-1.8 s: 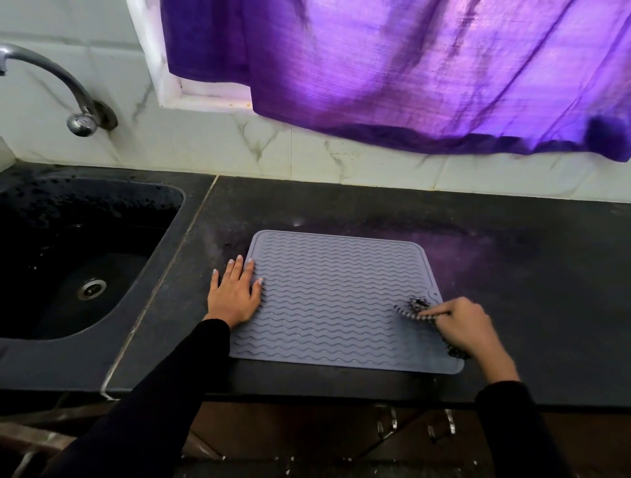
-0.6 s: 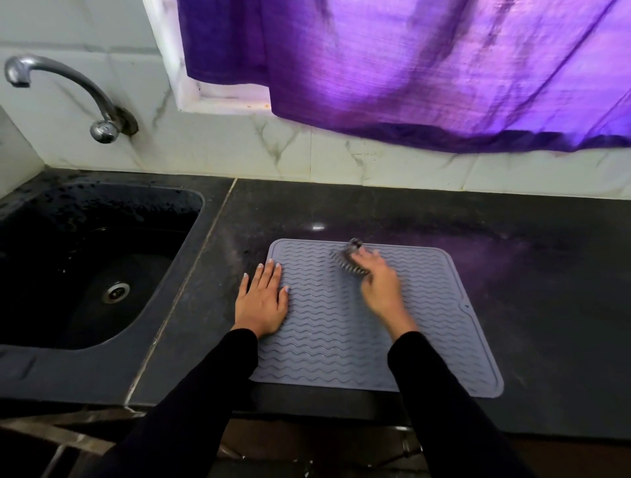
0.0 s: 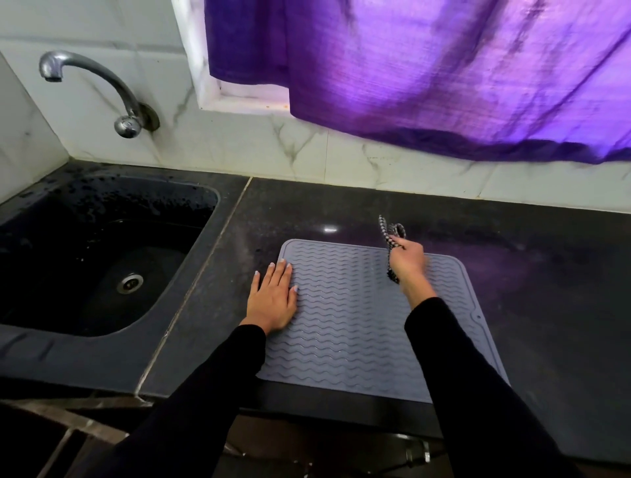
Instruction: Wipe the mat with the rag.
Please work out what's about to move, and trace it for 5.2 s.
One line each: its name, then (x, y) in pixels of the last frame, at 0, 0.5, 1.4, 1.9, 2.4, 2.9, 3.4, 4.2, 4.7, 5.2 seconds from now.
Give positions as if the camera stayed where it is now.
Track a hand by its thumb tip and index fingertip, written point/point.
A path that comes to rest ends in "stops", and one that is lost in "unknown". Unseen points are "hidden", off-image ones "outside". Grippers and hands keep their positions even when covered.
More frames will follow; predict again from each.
black and white checkered rag: (392, 244) (349, 261) (323, 248) (351, 252) (413, 239) (390, 254) (420, 268) (441, 300) (494, 315) (456, 329)
left hand: (295, 286)/(288, 262) (280, 273)/(285, 252) (279, 271)/(286, 251) (280, 269)/(286, 251) (281, 270)/(286, 252) (282, 270)/(287, 254) (282, 270)/(286, 253) (281, 271)/(285, 253) (275, 269)/(282, 255) (272, 300)/(277, 279)
right hand: (391, 250)/(385, 238) (370, 277)/(349, 257) (330, 253)/(320, 240) (343, 267)/(345, 245) (402, 246)/(406, 240) (379, 263)/(381, 248) (414, 280)/(419, 264) (430, 319)/(439, 294) (503, 313)/(488, 302) (445, 349)/(450, 323)

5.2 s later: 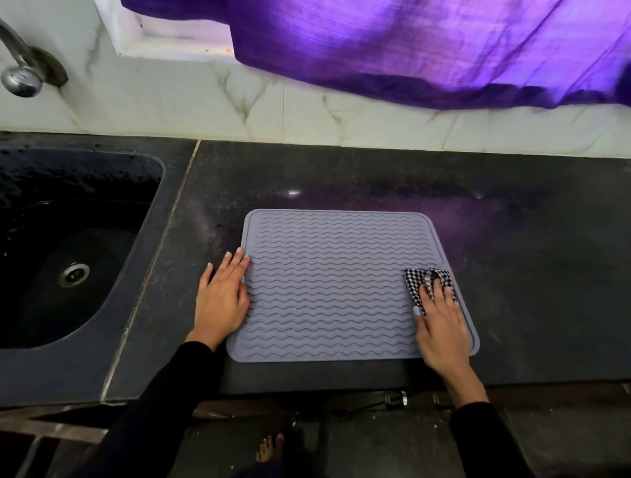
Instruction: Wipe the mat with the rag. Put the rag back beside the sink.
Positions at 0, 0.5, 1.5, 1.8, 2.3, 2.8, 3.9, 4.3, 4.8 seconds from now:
black and white checkered rag: (429, 287) (331, 258) (332, 253) (368, 242) (306, 245) (405, 245) (346, 243) (150, 231) outside
left hand: (242, 280)/(245, 256) (240, 280)/(245, 255) (244, 281)/(247, 257) (243, 283)/(247, 256) (242, 284)/(247, 255) (339, 286)/(339, 281) (281, 246)/(280, 273) (152, 245)/(148, 240) outside
right hand: (419, 307)/(423, 282) (332, 279)/(330, 247) (323, 276)/(326, 245) (374, 235)/(366, 227) (311, 261)/(305, 238) (415, 243)/(403, 232) (358, 238)/(346, 227) (152, 237)/(145, 226) outside

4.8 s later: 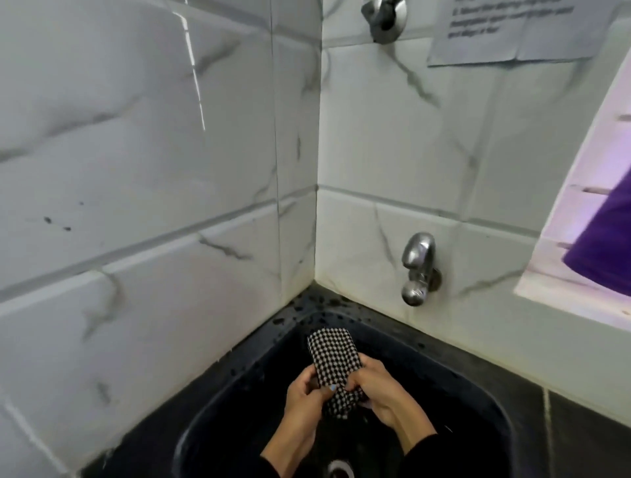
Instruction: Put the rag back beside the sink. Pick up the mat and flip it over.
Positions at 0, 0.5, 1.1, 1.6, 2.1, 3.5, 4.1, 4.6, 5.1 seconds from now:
black and white checkered rag: (336, 367) (319, 293) (320, 299) stops
left hand: (334, 389)/(331, 368) (319, 302)/(307, 291) (321, 315)/(316, 299) outside/(542, 452) outside outside outside outside outside
right hand: (352, 389)/(336, 363) (328, 301)/(332, 289) (356, 324)/(353, 307) outside unknown

